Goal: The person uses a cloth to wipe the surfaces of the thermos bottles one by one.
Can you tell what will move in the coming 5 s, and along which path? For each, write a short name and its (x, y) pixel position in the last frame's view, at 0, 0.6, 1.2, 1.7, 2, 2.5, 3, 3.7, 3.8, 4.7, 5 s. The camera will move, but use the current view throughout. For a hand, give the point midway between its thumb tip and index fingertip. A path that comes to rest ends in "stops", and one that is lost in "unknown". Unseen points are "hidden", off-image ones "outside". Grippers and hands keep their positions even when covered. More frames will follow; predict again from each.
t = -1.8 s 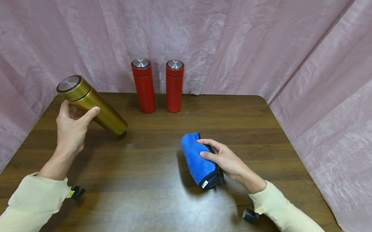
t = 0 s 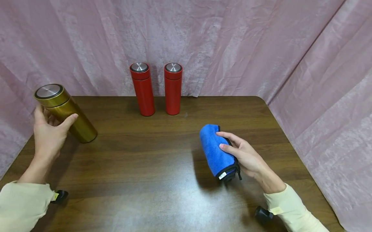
red thermos bottle: (143, 90) (143, 90) (143, 90) (143, 90) (143, 90) (143, 90) (140, 94) (144, 111) (147, 114) (172, 135) (172, 137)
blue cloth with black trim: (219, 152) (223, 145) (224, 138) (222, 137) (221, 139) (222, 140) (226, 139) (227, 140) (227, 140) (228, 144) (227, 144)
left hand: (62, 107) (69, 105) (120, 93) (135, 87) (139, 86) (142, 84) (140, 88) (143, 105) (147, 108) (172, 131) (171, 133)
right hand: (216, 139) (220, 133) (221, 125) (220, 124) (219, 126) (220, 127) (223, 127) stops

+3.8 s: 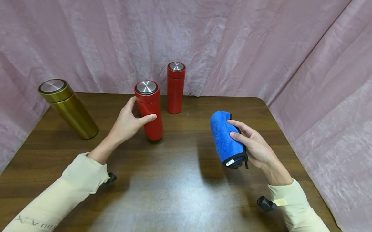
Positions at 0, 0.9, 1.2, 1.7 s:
red thermos bottle: (151, 112) (175, 134) stops
blue cloth with black trim: (228, 140) (229, 143) (229, 143) (212, 126)
left hand: (150, 106) (174, 130) stops
right hand: (226, 126) (227, 130) (226, 128) (212, 111)

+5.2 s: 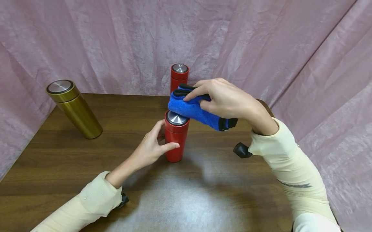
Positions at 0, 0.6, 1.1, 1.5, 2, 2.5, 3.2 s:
blue cloth with black trim: (201, 109) (211, 118) (202, 118) (195, 113) (189, 107) (194, 104) (204, 93)
right hand: (192, 101) (202, 112) (193, 113) (185, 108) (179, 102) (185, 97) (203, 83)

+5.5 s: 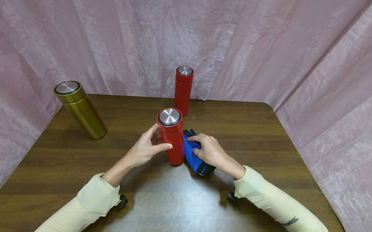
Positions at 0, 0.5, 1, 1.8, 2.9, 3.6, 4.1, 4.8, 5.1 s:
red thermos bottle: (173, 137) (175, 138) (174, 137) (171, 136) (172, 130) stops
blue cloth with black trim: (197, 153) (202, 141) (201, 117) (191, 137) (200, 145) (187, 117) (185, 135) (197, 169) (200, 168)
left hand: (170, 133) (174, 135) (172, 134) (169, 132) (170, 123) stops
right hand: (188, 144) (192, 128) (198, 106) (188, 128) (196, 135) (186, 113) (183, 133) (189, 165) (190, 162)

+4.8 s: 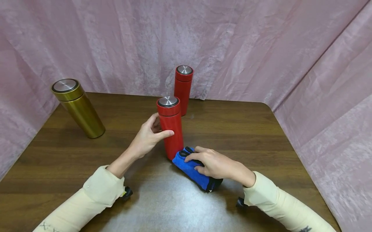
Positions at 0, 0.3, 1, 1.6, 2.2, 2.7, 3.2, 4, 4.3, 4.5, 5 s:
blue cloth with black trim: (196, 169) (200, 167) (202, 134) (193, 120) (187, 138) (194, 159) (201, 163) (184, 161) (187, 174) (186, 174) (183, 156)
left hand: (169, 122) (169, 122) (170, 124) (168, 123) (166, 122) (165, 118) (166, 115) (167, 115) stops
right hand: (188, 165) (189, 162) (193, 124) (190, 114) (185, 135) (188, 154) (192, 159) (177, 151) (178, 162) (177, 161) (177, 142)

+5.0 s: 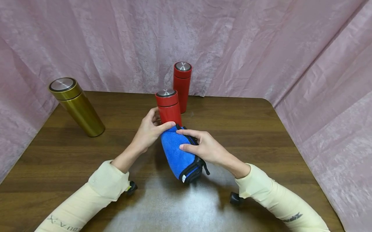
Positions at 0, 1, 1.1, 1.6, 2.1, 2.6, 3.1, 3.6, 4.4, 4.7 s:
red thermos bottle: (171, 121) (169, 124) (167, 123) (154, 114) (143, 112) (147, 115) (145, 114) stops
blue cloth with black trim: (182, 153) (186, 174) (187, 174) (193, 175) (200, 161) (192, 151) (194, 138) (192, 142) (185, 160) (185, 159)
left hand: (167, 114) (164, 114) (162, 114) (146, 107) (134, 105) stops
right hand: (176, 139) (180, 160) (180, 161) (187, 161) (199, 148) (190, 142) (193, 129) (191, 132) (182, 149) (183, 148)

